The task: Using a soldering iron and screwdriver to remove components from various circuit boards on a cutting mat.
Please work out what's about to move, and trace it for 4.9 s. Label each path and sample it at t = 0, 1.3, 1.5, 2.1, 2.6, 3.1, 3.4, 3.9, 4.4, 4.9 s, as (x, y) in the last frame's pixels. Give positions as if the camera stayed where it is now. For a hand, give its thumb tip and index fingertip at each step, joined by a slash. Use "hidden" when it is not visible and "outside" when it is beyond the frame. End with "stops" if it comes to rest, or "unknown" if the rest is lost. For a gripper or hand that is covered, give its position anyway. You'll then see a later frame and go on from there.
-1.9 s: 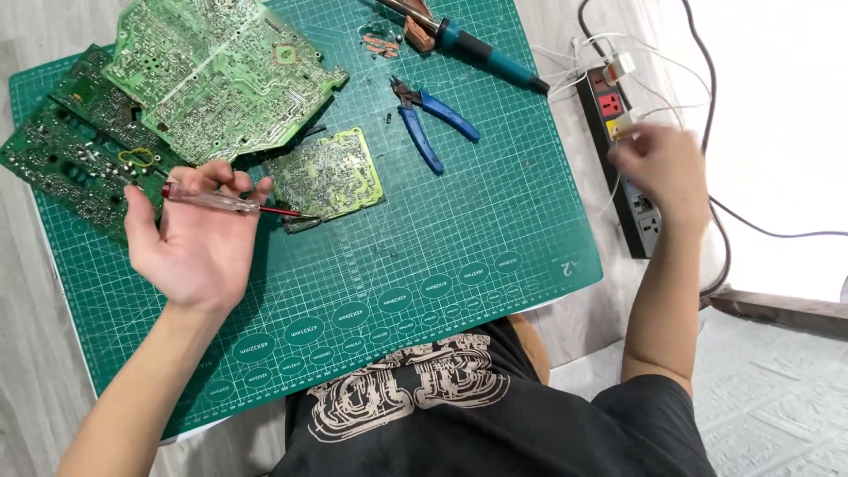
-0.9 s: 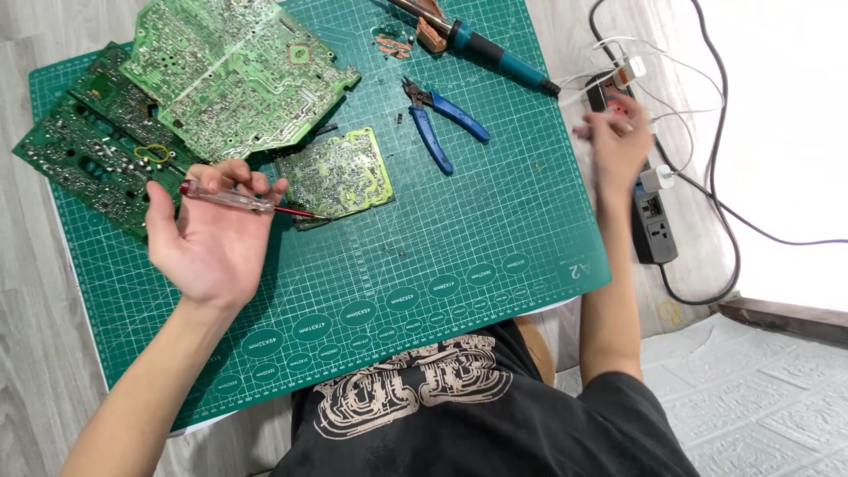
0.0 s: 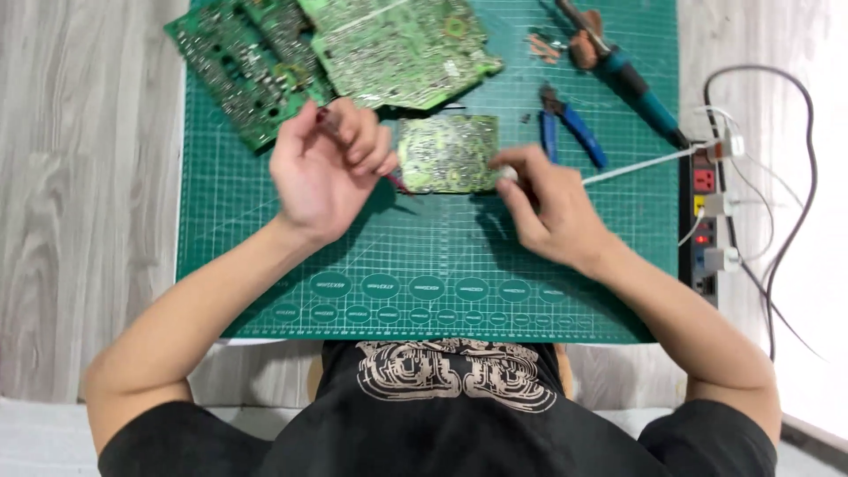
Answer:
clear-handled screwdriver with red shaft: (363, 150) (411, 175) (410, 174) (416, 176) (421, 165) (424, 165) (426, 166) (425, 165) (431, 168) (432, 170)
white charging cable: (623, 170) (603, 162) stops
left hand: (305, 96)/(338, 138) (349, 143)/(371, 168) (349, 144)/(371, 169) (357, 148)/(379, 173) (358, 133)/(396, 120) (367, 135)/(423, 144) (370, 133)/(416, 147) (367, 134)/(413, 145) (372, 144)/(416, 150) (374, 146)/(419, 154)
right hand: (504, 183)/(493, 165) (482, 199)/(460, 184) (482, 201)/(460, 185) (482, 200)/(462, 187) (483, 196)/(465, 187) (487, 197)/(466, 187) (485, 198)/(469, 193) (488, 196)/(472, 188) (491, 194)/(471, 187) (493, 189)/(472, 181)

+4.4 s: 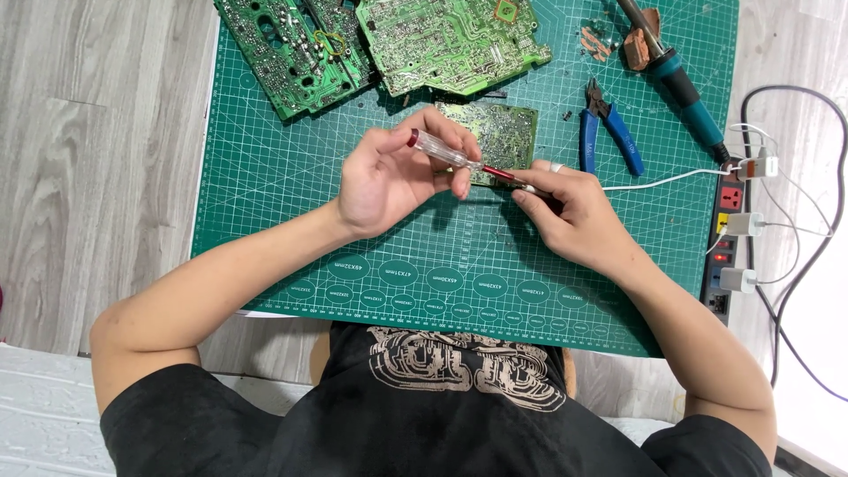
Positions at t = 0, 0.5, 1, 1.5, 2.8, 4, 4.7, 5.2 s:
clear-handled screwdriver with red shaft: (465, 162) (466, 164) (467, 167) (466, 169) (475, 191) (474, 184) (475, 182) (481, 179)
left hand: (406, 127)/(452, 139) (407, 129)/(453, 144) (407, 132)/(450, 146) (409, 135)/(451, 149) (410, 164)/(459, 180) (410, 162)/(458, 174) (408, 161)/(456, 173) (418, 163)/(467, 169)
right hand: (517, 195)/(497, 185) (520, 191)/(500, 178) (517, 190)/(499, 180) (518, 192)/(496, 180) (522, 210)/(511, 212) (517, 197)/(507, 191) (519, 195)/(506, 189) (523, 186)/(510, 180)

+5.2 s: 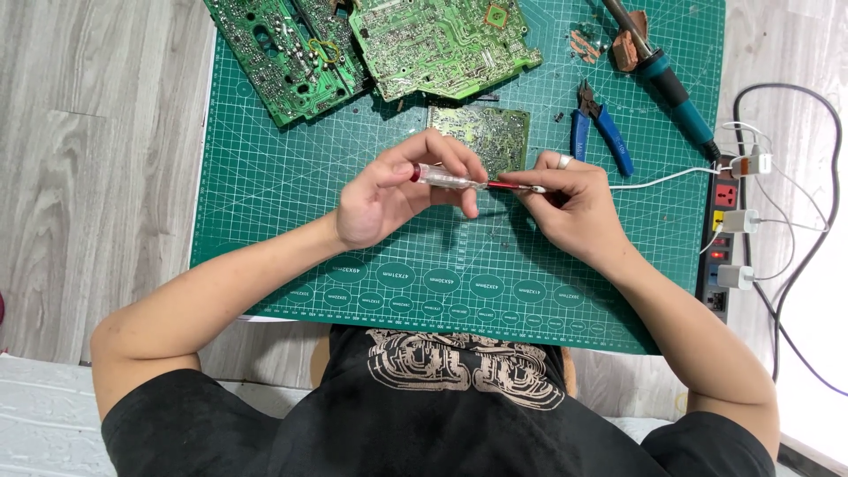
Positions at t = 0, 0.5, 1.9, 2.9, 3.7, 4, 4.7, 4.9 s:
clear-handled screwdriver with red shaft: (474, 183) (471, 175) (428, 150) (467, 159) (520, 221) (505, 198) outside outside
white charging cable: (655, 182) (657, 182) (745, 181) (693, 277) (823, 303) stops
left hand: (412, 169)/(460, 174) (406, 153)/(456, 148) (353, 97)/(422, 120) (410, 95)/(455, 137) (468, 197)/(502, 206) (461, 188)/(488, 163) (448, 126)/(483, 112) (438, 125)/(464, 128)
right hand: (517, 189)/(504, 183) (518, 185)/(503, 180) (595, 174)/(579, 163) (825, 287)/(817, 273) (770, 290)/(797, 270) (542, 235)/(521, 205) outside outside

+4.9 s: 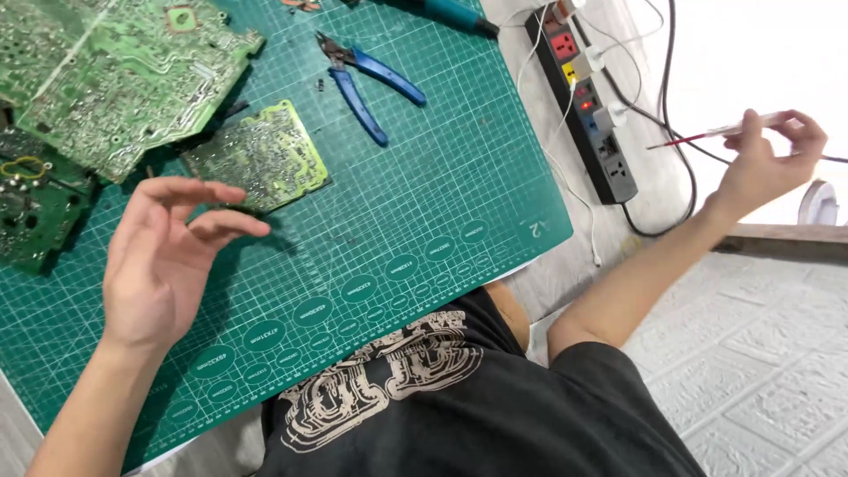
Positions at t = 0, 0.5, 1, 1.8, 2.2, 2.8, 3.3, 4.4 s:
clear-handled screwdriver with red shaft: (722, 131) (656, 128) stops
left hand: (158, 208)/(199, 188) (149, 209)/(197, 204) (151, 204)/(200, 207) stops
right hand: (751, 111)/(790, 114) (695, 113)/(708, 119) (681, 112)/(692, 118) (672, 120)/(686, 117) (675, 121)/(688, 115) stops

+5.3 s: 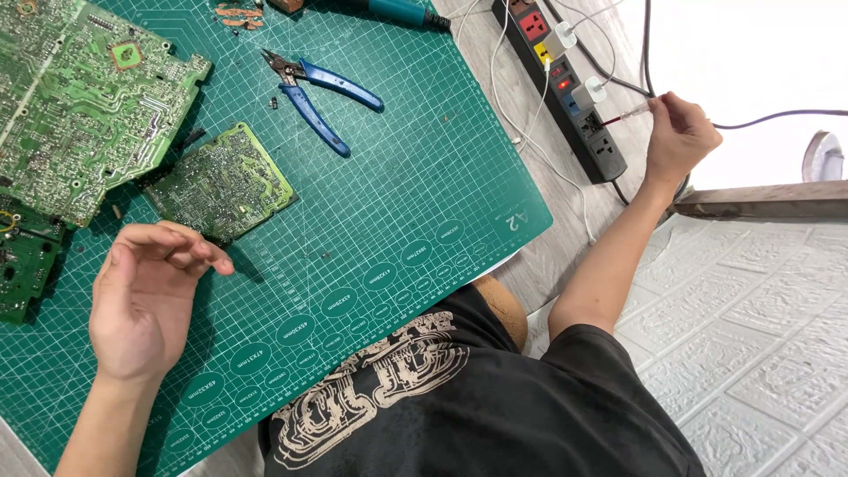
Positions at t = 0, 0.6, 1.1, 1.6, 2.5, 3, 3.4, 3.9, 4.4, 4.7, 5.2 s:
right hand: (654, 98)/(669, 90) (658, 93)/(670, 86) (654, 89)/(666, 82) (672, 90)/(680, 82) (656, 89)/(677, 78) (665, 85)/(678, 77) (658, 86)/(671, 79) (652, 90)/(663, 82) (656, 88)/(670, 81) (658, 87)/(670, 80) (682, 79)/(678, 74)

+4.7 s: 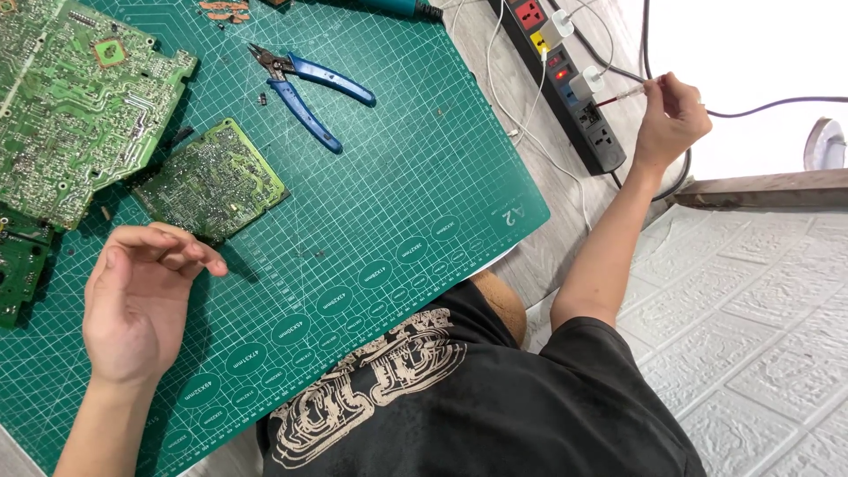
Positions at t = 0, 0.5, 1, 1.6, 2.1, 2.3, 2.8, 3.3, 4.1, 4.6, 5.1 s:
clear-handled screwdriver with red shaft: (628, 94) (632, 90) (631, 88) (632, 88) (669, 83) (450, 202) (306, 207) (278, 203) (216, 303) (98, 287) (69, 263)
teal and black soldering iron: (386, 4) (386, 4) (386, 4) (386, 4) (386, 4) (386, 4) (386, 4) (386, 4) (386, 4) outside outside
left hand: (115, 247)/(164, 245) (100, 246)/(161, 246) (83, 246)/(162, 249) (86, 244)/(162, 247) (123, 269)/(160, 260) (131, 282)/(152, 279) (69, 263)/(108, 261) (195, 294)/(203, 292) (252, 313)/(237, 301) (105, 288)/(80, 296) (60, 273)/(36, 274)
right hand: (652, 80)/(665, 73) (677, 71)/(673, 66) (702, 71)/(670, 64) (664, 68)/(672, 64) (778, 83)/(749, 80) (480, 216)/(494, 202) (300, 261)/(310, 254) (321, 237)/(307, 242) (241, 365)/(234, 358) (368, 18)/outside outside

